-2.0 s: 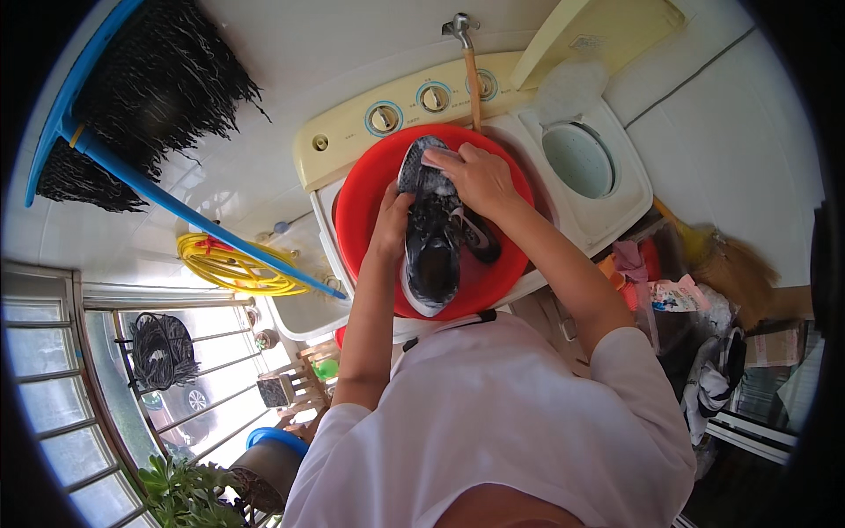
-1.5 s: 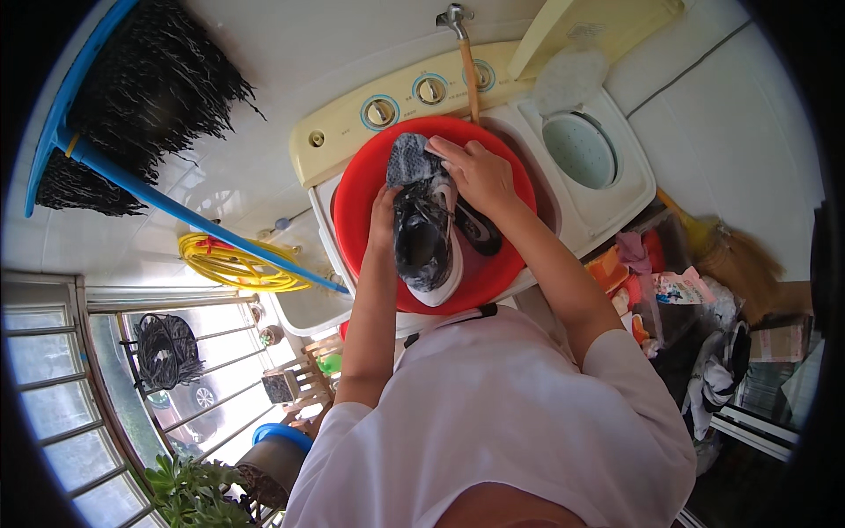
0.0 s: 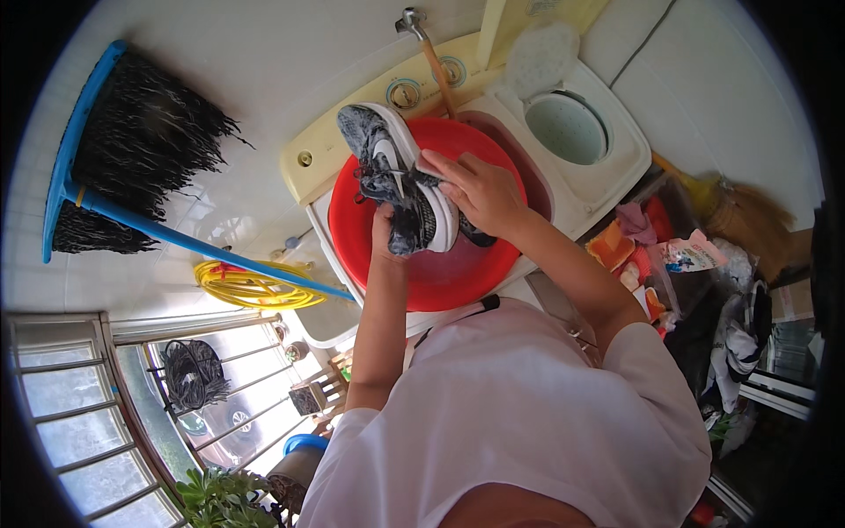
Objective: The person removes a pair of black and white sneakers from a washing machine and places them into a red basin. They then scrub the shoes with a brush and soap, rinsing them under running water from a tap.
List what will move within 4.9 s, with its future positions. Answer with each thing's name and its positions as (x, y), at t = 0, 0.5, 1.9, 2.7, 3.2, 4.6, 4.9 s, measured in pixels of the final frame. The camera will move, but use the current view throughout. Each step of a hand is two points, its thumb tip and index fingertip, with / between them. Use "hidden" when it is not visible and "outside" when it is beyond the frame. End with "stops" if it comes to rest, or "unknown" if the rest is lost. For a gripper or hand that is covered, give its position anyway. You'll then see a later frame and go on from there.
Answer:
black and white sneaker: (395, 177) (354, 168) (358, 158) (364, 158) (374, 161) (385, 168) (383, 172)
small pink scrub brush: (429, 169) (410, 213) (424, 179) (448, 160) (434, 143) (433, 217) (453, 220)
left hand: (402, 202)/(410, 181) (371, 189)/(372, 172) (383, 177)/(376, 161) (350, 178)/(367, 155) (383, 169)/(378, 152) (378, 170)/(360, 175) (370, 175)/(361, 173)
right hand: (448, 189)/(429, 152) (419, 228)/(403, 194) (431, 212)/(421, 170) (422, 198)/(435, 137) (436, 162)/(435, 128) (429, 229)/(415, 219) (449, 231)/(438, 220)

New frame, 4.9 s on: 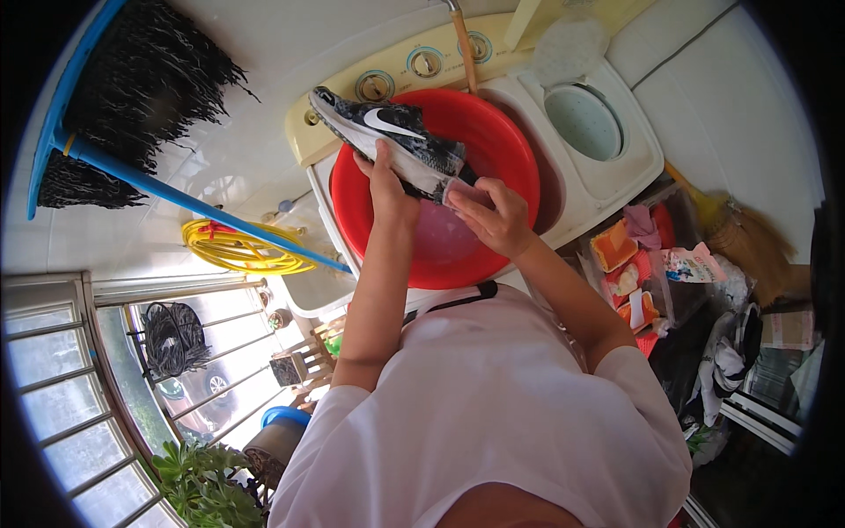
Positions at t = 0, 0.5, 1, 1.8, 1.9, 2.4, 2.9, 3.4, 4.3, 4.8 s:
black and white sneaker: (391, 140) (399, 148) (432, 149) (431, 143) (432, 155) (443, 168) (451, 163) (458, 176) (453, 147) (448, 174)
small pink scrub brush: (463, 197) (449, 167) (433, 175) (427, 162) (433, 201) (446, 138) (470, 116) (468, 109) (447, 165) (456, 146)
left hand: (378, 142)/(368, 140) (397, 153)/(374, 151) (449, 211)/(403, 159) (443, 218)/(409, 165) (440, 219)/(403, 166) (444, 217)/(421, 166) (436, 217)/(423, 165) (431, 231)/(442, 180) (443, 231)/(410, 162) (438, 225)/(422, 166)
right hand: (457, 207)/(449, 194) (450, 188)/(439, 164) (437, 194)/(423, 168) (439, 181)/(422, 156) (442, 213)/(425, 190) (455, 158)/(444, 130) (472, 139)/(466, 110) (472, 133)/(456, 110) (461, 172)/(437, 153) (464, 164)/(448, 141)

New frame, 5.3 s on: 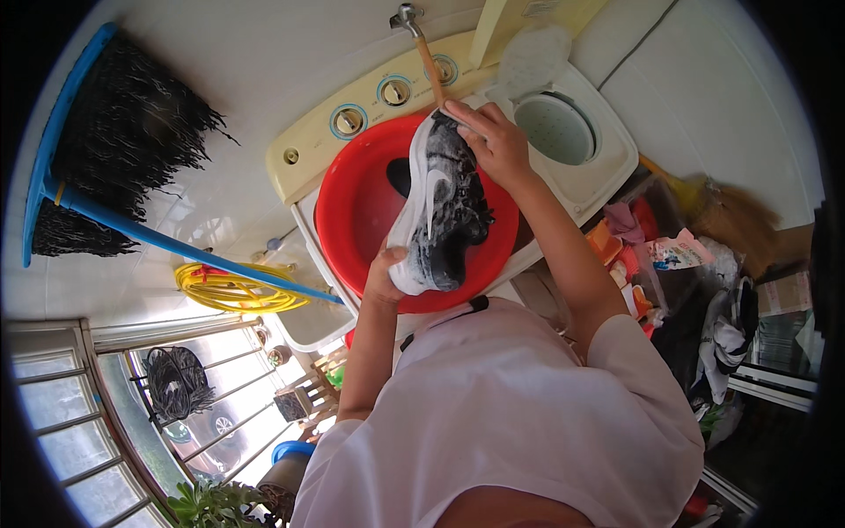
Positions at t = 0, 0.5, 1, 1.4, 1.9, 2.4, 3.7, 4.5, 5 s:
black and white sneaker: (441, 205) (427, 204) (406, 201) (409, 205) (407, 205) (432, 205) (474, 183) (452, 196) (460, 183)
small pink scrub brush: (454, 114) (447, 124) (421, 151) (408, 143) (422, 188) (477, 124) (528, 132) (450, 157) (428, 184)
left hand: (399, 251)/(419, 214) (377, 243)/(415, 203) (367, 253)/(409, 214) (367, 242)/(407, 210) (365, 251)/(403, 208) (376, 249)/(412, 226) (452, 220)/(437, 213) (432, 194)/(425, 195) (424, 198)/(418, 198)
right hand: (462, 130)/(450, 104) (448, 140)/(436, 114) (430, 169)/(414, 142) (416, 158)/(398, 136) (423, 200)/(406, 172) (459, 137)/(468, 124) (510, 146)/(523, 134) (458, 175)/(452, 138) (439, 204)/(424, 172)

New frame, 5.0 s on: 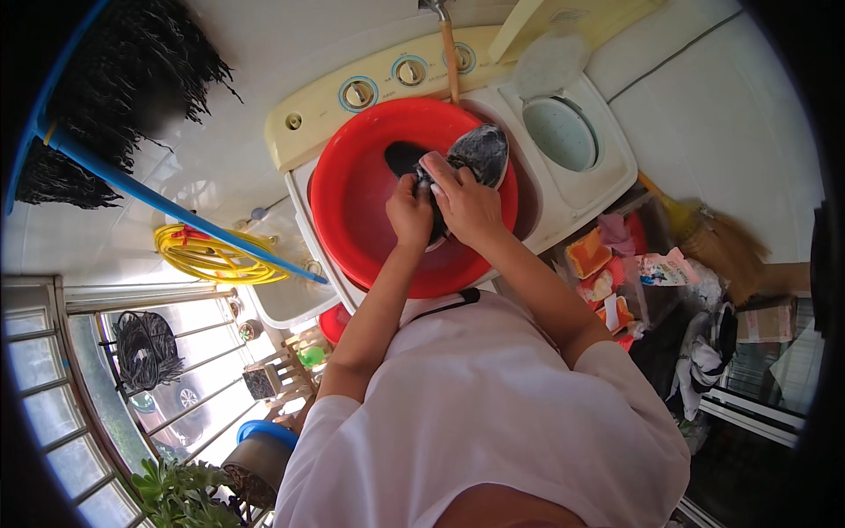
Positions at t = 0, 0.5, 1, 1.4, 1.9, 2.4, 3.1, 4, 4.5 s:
black and white sneaker: (462, 172) (443, 184) (437, 175) (441, 160) (449, 172) (441, 133) (443, 163) (423, 178) (410, 174)
small pink scrub brush: (432, 168) (461, 157) (473, 141) (465, 145) (482, 135) hidden hidden hidden hidden
left hand: (423, 182)/(418, 182) (408, 177)/(412, 180) (400, 169)/(406, 171) (430, 179)/(406, 157) (454, 147)/(442, 145) (502, 163)/(488, 159) (430, 152)/(426, 137) (387, 151)/(415, 149) (367, 157)/(391, 146)
right hand: (440, 189)/(430, 155) (467, 178)/(465, 144) (457, 162)/(473, 125) (455, 175)/(462, 134) (472, 153)/(486, 120) (443, 176)/(438, 157) unknown

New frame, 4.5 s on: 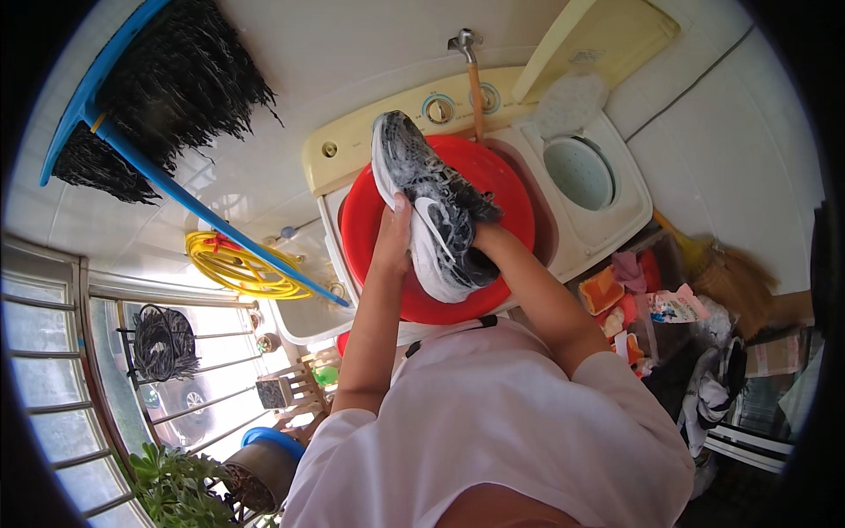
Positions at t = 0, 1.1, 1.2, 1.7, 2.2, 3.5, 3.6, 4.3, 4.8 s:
black and white sneaker: (434, 207) (421, 176) (422, 177) (415, 185) (411, 189) (438, 218) (434, 216) (445, 228) (450, 227)
small pink scrub brush: hidden hidden hidden hidden hidden (442, 167) (439, 173) (431, 143) (430, 127)
left hand: (396, 189)/(418, 180) (410, 182)/(406, 153) (412, 187)/(403, 152) (399, 195)/(397, 160) (403, 198)/(397, 162) (418, 203)/(422, 189) (414, 203)/(421, 188) (433, 230)/(448, 208) (441, 227)/(452, 207)
right hand: (432, 207)/(420, 197) (454, 228)/(435, 214) (445, 235)/(432, 223) (448, 237)/(434, 234) (443, 249)/(441, 253) (446, 191)/(439, 164) (443, 202)/(434, 174) (436, 161)/(417, 133) (436, 148)/(419, 117)

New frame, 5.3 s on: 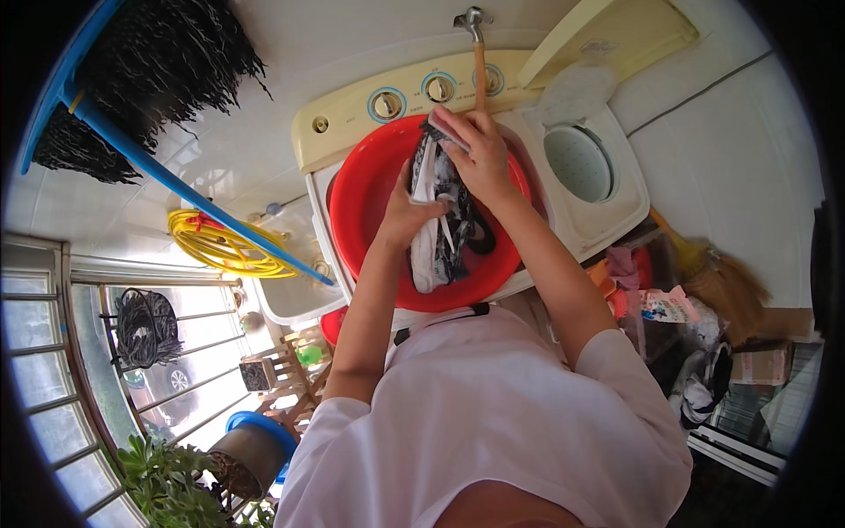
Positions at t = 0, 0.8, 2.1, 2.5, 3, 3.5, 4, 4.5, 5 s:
black and white sneaker: (442, 211) (447, 203) (436, 195) (434, 191) (448, 181) (432, 180) (433, 193) (430, 186) (430, 176)
small pink scrub brush: (446, 131) (460, 106) (447, 128) (454, 122) (467, 96) (469, 109) (437, 164) (442, 162) (431, 195)
left hand: (446, 205)/(422, 164) (421, 201)/(452, 178) (435, 218)/(418, 160) (434, 223)/(420, 162) (450, 228)/(453, 176) (436, 217)/(447, 179) (437, 221)/(421, 178) (435, 214)/(410, 167) (436, 212)/(412, 167)
right hand: (447, 154)/(436, 118) (440, 130)/(447, 96) (452, 154)/(442, 122) (461, 147)/(455, 113) (474, 118)/(471, 84) (475, 128)/(461, 99) (452, 178)/(435, 150) (454, 183)/(438, 151) (439, 213)/(424, 183)

